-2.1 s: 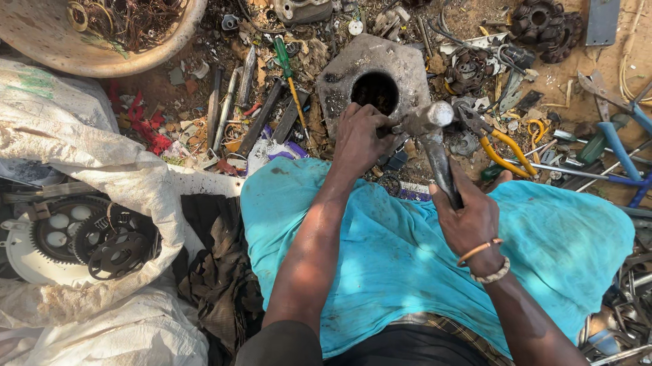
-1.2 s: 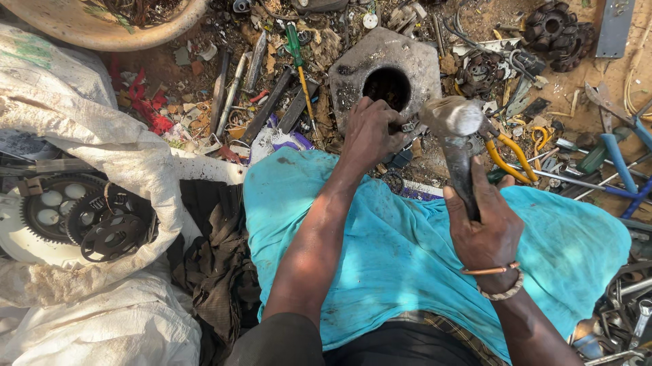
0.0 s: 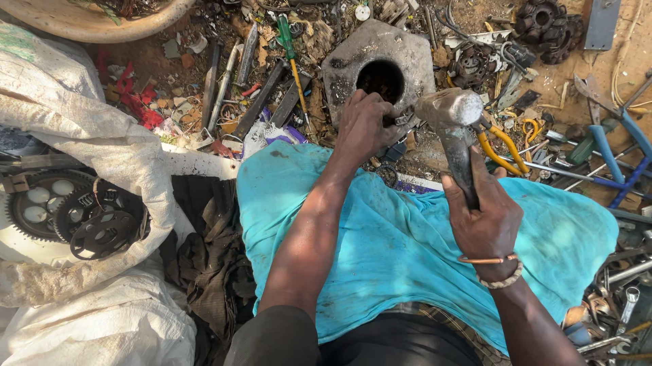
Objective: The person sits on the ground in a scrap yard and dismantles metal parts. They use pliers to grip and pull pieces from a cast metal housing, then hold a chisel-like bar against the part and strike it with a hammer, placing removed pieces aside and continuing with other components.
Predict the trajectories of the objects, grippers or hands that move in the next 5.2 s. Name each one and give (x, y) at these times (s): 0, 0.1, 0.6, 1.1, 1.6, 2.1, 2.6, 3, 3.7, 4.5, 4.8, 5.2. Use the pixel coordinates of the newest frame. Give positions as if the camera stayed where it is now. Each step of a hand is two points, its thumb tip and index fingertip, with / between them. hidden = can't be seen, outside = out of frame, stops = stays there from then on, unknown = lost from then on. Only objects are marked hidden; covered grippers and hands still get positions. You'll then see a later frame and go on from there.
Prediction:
steel hammer: (456, 148) (457, 151) (465, 144) (439, 140) (463, 142) (436, 142) (431, 147) (468, 145) (456, 138) (434, 146) (450, 143) (445, 136)
right hand: (449, 185)/(478, 154) (446, 184)/(476, 152) (448, 167)/(483, 140) (433, 174)/(456, 143) (451, 175)/(479, 146) (430, 174)/(452, 147) (426, 179)/(446, 149) (448, 173)/(482, 143) (443, 173)/(472, 141) (425, 178)/(448, 148) (444, 178)/(468, 146) (439, 175)/(462, 140)

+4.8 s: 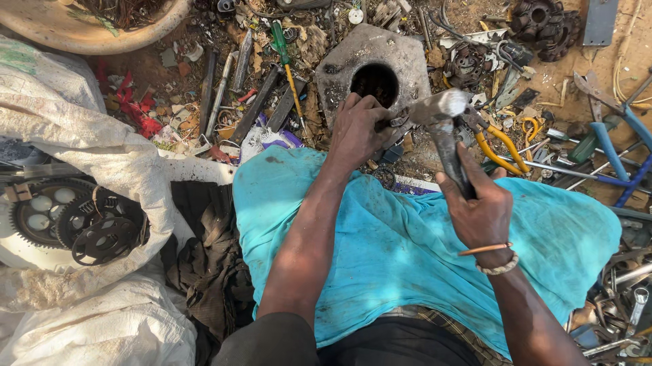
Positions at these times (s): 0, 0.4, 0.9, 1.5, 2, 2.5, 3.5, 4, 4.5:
steel hammer: (444, 143) (439, 137) (474, 138) (422, 203) (409, 194) stops
green-handled screwdriver with yellow shaft: (287, 68) (287, 68) (287, 68) (287, 68) (287, 68) (279, 60) (412, 179) (404, 170) (404, 168)
small grey metal part: (386, 124) (386, 124) (387, 125) (385, 99) (226, 65) (230, 63) (347, 99) (351, 96) (350, 95)
left hand: (390, 134)/(392, 114) (390, 133)/(393, 115) (391, 135)/(393, 118) (387, 109)/(381, 98) (219, 67)/(217, 45) (218, 60)/(215, 47) (336, 80)/(353, 89) (342, 77)/(357, 89) (339, 75)/(354, 87)
right hand: (438, 179)/(462, 146) (434, 176)/(456, 141) (455, 174)/(490, 142) (415, 216)/(418, 189) (287, 65)/(291, 53) (279, 66)/(286, 54) (415, 207)/(423, 185) (414, 183)/(408, 172) (417, 178)/(408, 170)

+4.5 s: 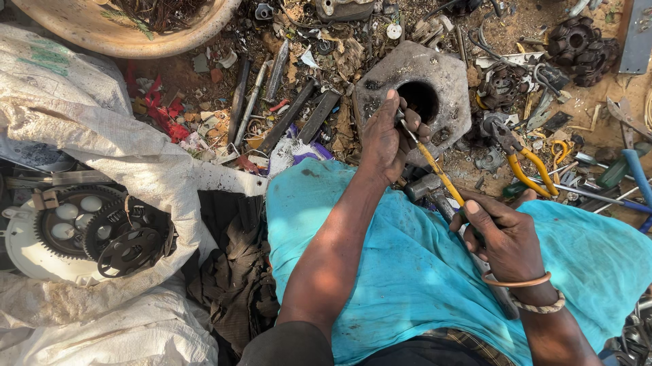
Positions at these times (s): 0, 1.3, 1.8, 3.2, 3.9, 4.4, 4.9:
green-handled screwdriver with yellow shaft: (454, 193) (446, 189) (452, 183) (441, 174) (514, 176) (492, 160) (493, 164)
small grey metal part: (399, 114) (398, 113) (401, 107) (392, 105) (393, 97) (407, 89) (412, 93)
left hand: (391, 94)/(404, 106) (390, 91)/(403, 102) (385, 89)/(412, 99) (378, 92)/(396, 100) (381, 88)/(396, 81) (396, 83)/(412, 68) (395, 80)/(421, 85)
right hand: (471, 205)/(457, 195) (458, 195)/(441, 197) (462, 198)/(453, 192) (446, 187)/(447, 176) (509, 183)/(514, 180) (479, 182)/(493, 172) (479, 179)/(500, 166)

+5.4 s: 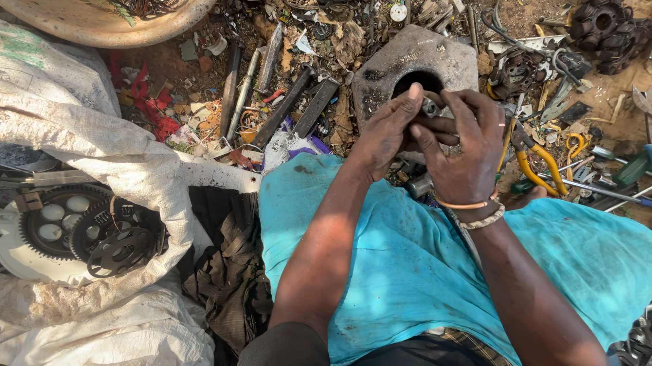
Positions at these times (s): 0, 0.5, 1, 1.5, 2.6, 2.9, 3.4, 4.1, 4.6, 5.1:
steel hammer: (461, 230) (461, 230) (461, 230) (461, 230) (437, 242) (433, 240) (432, 241) (430, 241) (428, 257) (330, 263)
small grey metal part: (430, 107) (410, 140) (418, 145) (418, 145) hidden hidden hidden hidden hidden (425, 157)
flat dark steel chisel bar: (316, 108) (316, 108) (316, 108) (324, 98) (431, 105) (442, 114) (444, 109) (448, 108) (435, 115) (387, 84)
left hand: (416, 87)/(440, 99) (255, 64)/(264, 55) (244, 69)/(244, 85) (314, 100)/(303, 84) (442, 125)/(442, 82) (448, 136)/(451, 91) (449, 134)/(452, 88) (452, 131)/(455, 85) (440, 135)/(444, 92) (401, 90)/(390, 47)
right hand: (418, 129)/(448, 96) (406, 147)/(414, 129) (414, 162)/(429, 143) (487, 239)/(495, 232) (460, 249)/(464, 218) (460, 248)/(462, 218) (460, 248)/(463, 217) (460, 248)/(463, 219) (453, 228)/(463, 200) (410, 151)/(416, 142)

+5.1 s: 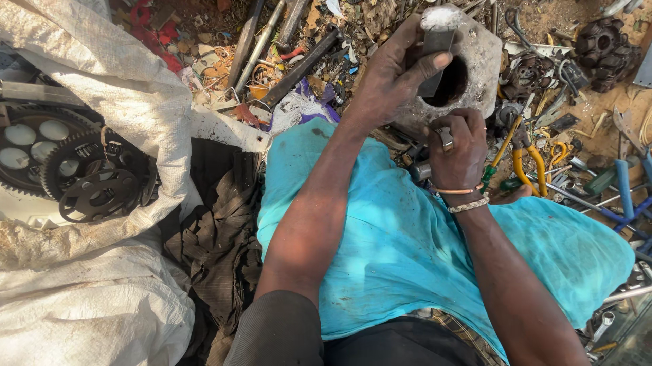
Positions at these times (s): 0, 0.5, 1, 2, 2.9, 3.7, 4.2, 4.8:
steel hammer: (428, 181) (428, 181) (428, 181) (456, 210) hidden outside outside hidden
small grey metal part: (445, 137) (438, 126) hidden hidden hidden hidden hidden hidden
flat dark steel chisel bar: (436, 51) (463, 75) (480, 93) (480, 104) (487, 115) (491, 117) stops
left hand: (445, 62)/(440, 16) (463, 91)/(469, 52) (479, 112)/(486, 76) (478, 124)/(486, 82) (476, 130)/(492, 93) (483, 136)/(495, 98) (483, 132)/(497, 98) (482, 141)/(496, 111)
right hand: (429, 131)/(438, 121) (426, 133)/(449, 103) (461, 209)/(470, 194) (448, 220)/(459, 205) (556, 223)/(555, 224) outside outside (617, 236)/(603, 249)

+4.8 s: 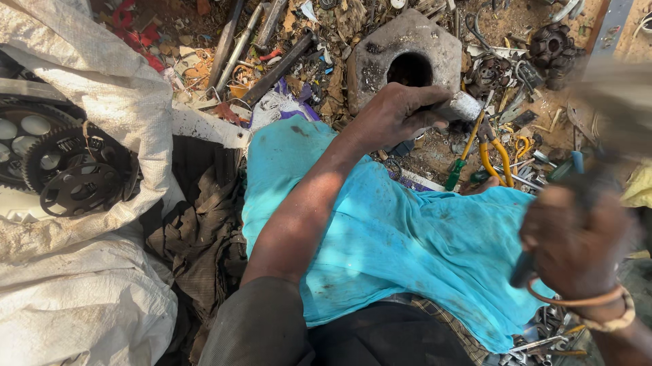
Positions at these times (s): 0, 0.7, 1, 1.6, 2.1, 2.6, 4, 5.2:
steel hammer: (596, 178) (639, 212) (587, 188) (587, 176) (573, 190) (582, 295) (428, 202) (428, 202)
flat dark steel chisel bar: (450, 109) (453, 109) (454, 111) (449, 117) (453, 116) (437, 104) (407, 66) (444, 90)
left hand: (442, 129)/(453, 102) (445, 123)/(455, 96) (446, 124)/(457, 101) (448, 131)/(459, 103) (450, 127)/(459, 99) (440, 124)/(446, 95) (416, 73)/(418, 54) (445, 109)/(444, 78)
right hand: (552, 203)/(545, 218) (637, 249)/(606, 255) (544, 202)/(542, 221) (563, 212)/(561, 233) (540, 219)/(541, 234) (640, 276)/(600, 272) (402, 119)/(411, 103) (440, 181)/(453, 165)

